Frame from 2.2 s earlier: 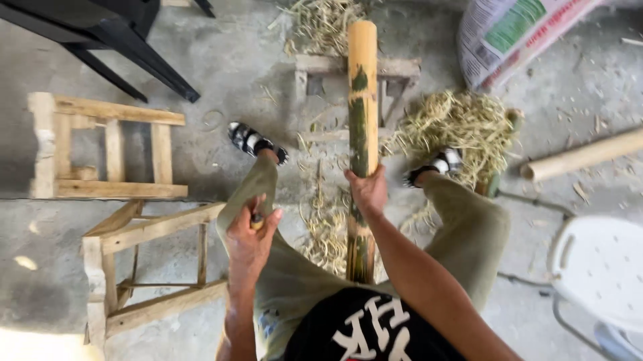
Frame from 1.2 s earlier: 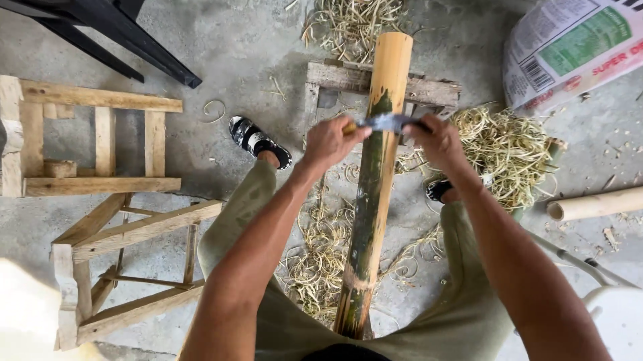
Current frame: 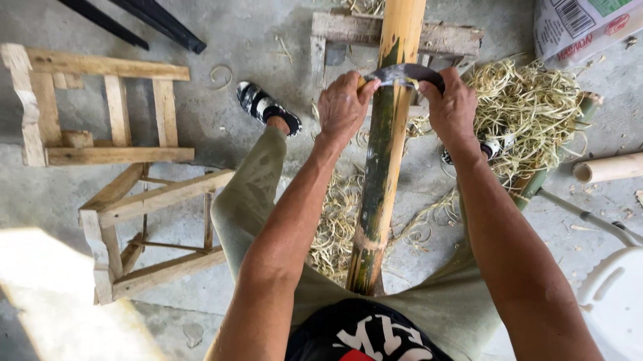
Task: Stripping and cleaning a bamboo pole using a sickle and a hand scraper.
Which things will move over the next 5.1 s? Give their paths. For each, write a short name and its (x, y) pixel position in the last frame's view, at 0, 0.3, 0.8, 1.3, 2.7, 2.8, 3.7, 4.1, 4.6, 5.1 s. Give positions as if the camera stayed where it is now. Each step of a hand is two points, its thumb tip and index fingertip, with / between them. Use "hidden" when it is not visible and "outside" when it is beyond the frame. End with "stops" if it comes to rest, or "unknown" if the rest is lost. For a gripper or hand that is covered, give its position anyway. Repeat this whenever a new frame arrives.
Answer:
curved sickle: (397, 73) (374, 193) (405, 19) (401, 90) (404, 72) (403, 74) (401, 62) (409, 38) (400, 109) (376, 241)
left hand: (379, 80)/(359, 88) (356, 198)/(346, 190) (387, 30)/(368, 35) (381, 100)/(362, 102) (383, 75)/(366, 76) (386, 82)/(366, 81) (381, 68)/(364, 78) (392, 43)/(370, 41) (383, 115)/(364, 119) (360, 239)/(345, 240)
right hand: (420, 79)/(435, 83) (401, 202)/(409, 210) (425, 22)/(437, 29) (413, 101)/(430, 102) (423, 76)/(431, 75) (419, 82)/(433, 86) (420, 67)/(427, 68) (420, 52)/(430, 37) (414, 117)/(424, 120) (392, 247)/(401, 255)

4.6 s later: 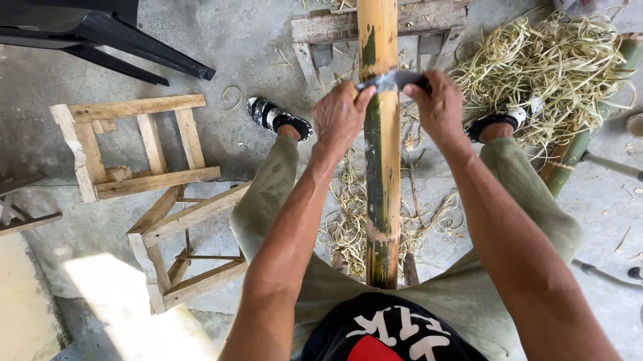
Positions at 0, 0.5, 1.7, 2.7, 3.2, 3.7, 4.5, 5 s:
curved sickle: (389, 79) (388, 218) (369, 88) (358, 8) (368, 61) (367, 114) (367, 18) (376, 55)
left hand: (371, 89)/(355, 97) (369, 217)/(355, 221) (354, 94)/(340, 104) (345, 17)/(331, 10) (353, 72)/(339, 81) (352, 124)/(338, 132) (347, 28)/(337, 40) (360, 66)/(346, 75)
right hand: (404, 85)/(418, 86) (407, 222)/(419, 229) (392, 87)/(408, 95) (373, 12)/outside (385, 66)/(412, 66) (390, 121)/(415, 127) (386, 17)/(406, 15) (392, 62)/(411, 54)

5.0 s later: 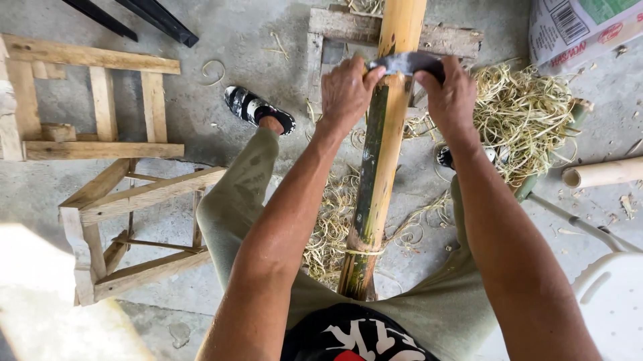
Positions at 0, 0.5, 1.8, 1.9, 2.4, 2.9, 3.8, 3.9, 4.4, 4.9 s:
curved sickle: (401, 62) (388, 142) (381, 186) (372, 218) (385, 166) (382, 180) (376, 188) (383, 168) (379, 179) (366, 213)
left hand: (384, 69)/(364, 75) (372, 147)/(354, 146) (364, 195)/(350, 190) (357, 227)/(344, 223) (370, 174)/(354, 170) (365, 195)/(352, 198) (360, 197)/(347, 202) (367, 178)/(352, 171) (363, 184)/(347, 187) (349, 215)/(338, 217)
right hand: (418, 72)/(433, 69) (408, 153)/(423, 158) (394, 195)/(408, 199) (390, 225)/(401, 227) (396, 174)/(411, 173) (394, 194)/(401, 193) (396, 194)/(403, 197) (399, 181)/(413, 183) (398, 191)/(408, 192) (389, 223)/(398, 226)

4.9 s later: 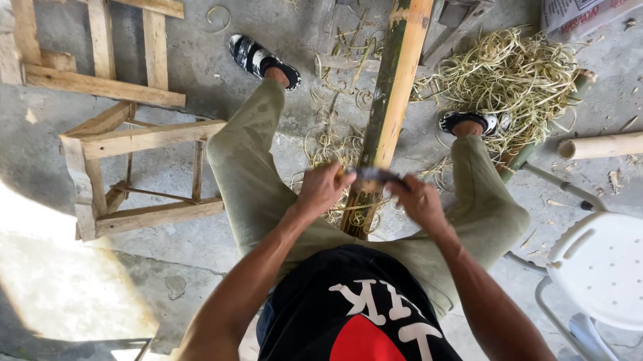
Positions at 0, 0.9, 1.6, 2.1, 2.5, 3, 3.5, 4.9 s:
curved sickle: (371, 174) (396, 120) (399, 120) (375, 188) (388, 147) (399, 112) (368, 189) (250, 70)
left hand: (355, 174)/(342, 178) (378, 124)/(364, 121) (382, 123)/(368, 121) (360, 184)/(347, 184) (371, 150)/(359, 148) (381, 122)/(364, 128) (351, 192)/(337, 195) (237, 139)/(245, 145)
right hand: (393, 184)/(401, 189) (412, 134)/(433, 142) (416, 132)/(436, 142) (394, 199)/(404, 207) (405, 161)/(424, 174) (419, 121)/(431, 131) (384, 201)/(396, 208) (370, 146)/(392, 138)

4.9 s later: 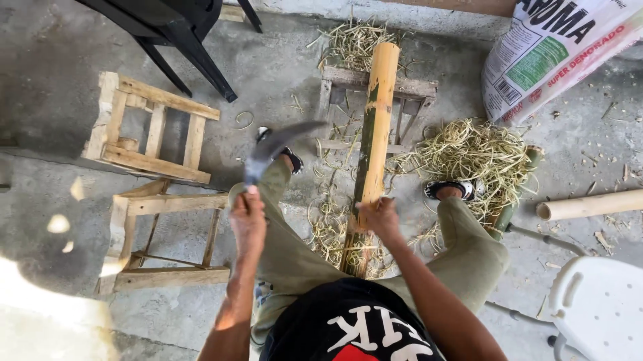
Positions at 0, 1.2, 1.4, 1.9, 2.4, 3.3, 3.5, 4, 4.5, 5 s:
curved sickle: (268, 148) (257, 145) (292, 110) (368, 142) (381, 78) (378, 116) (372, 154) (366, 166) (379, 85) (373, 113)
left hand: (256, 194)/(261, 202) (249, 188)/(257, 199) (280, 154)/(282, 159) (348, 146)/(338, 153) (370, 80)/(358, 83) (368, 118)/(353, 117) (361, 156)/(348, 155) (354, 164)/(343, 166) (368, 87)/(355, 89) (363, 117)/(350, 120)
right hand: (360, 206)/(379, 200) (346, 199)/(371, 194) (347, 192)/(370, 187) (400, 143)/(410, 136) (389, 90)/(401, 96) (387, 124)/(397, 133) (386, 165)/(392, 172) (380, 170)/(386, 180) (388, 94)/(398, 96) (385, 121)/(394, 129)

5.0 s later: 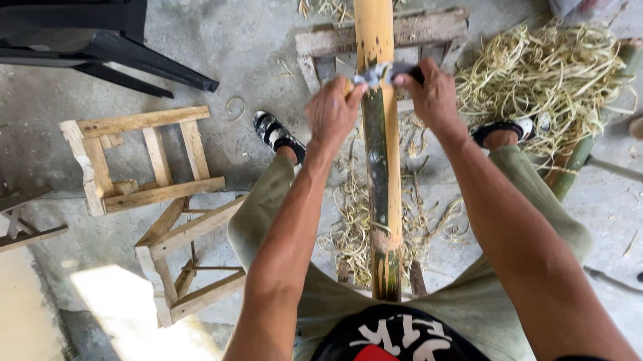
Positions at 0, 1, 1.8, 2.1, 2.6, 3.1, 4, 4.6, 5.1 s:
curved sickle: (380, 73) (381, 61) (389, 201) (386, 147) (388, 104) (389, 232) (391, 123) (386, 155) (373, 26)
left hand: (365, 88)/(348, 94) (362, 70)/(347, 76) (375, 207)/(360, 207) (370, 155)/(356, 165) (372, 115)/(355, 108) (374, 240)/(361, 238) (376, 135)/(359, 135) (370, 168)/(355, 172) (359, 34)/(344, 26)
right hand: (398, 80)/(416, 82) (396, 65)/(415, 62) (414, 207)/(428, 192) (409, 149)/(418, 154) (402, 112)/(421, 113) (406, 239)/(414, 236) (406, 127)/(418, 130) (408, 158)/(413, 159) (394, 25)/(407, 20)

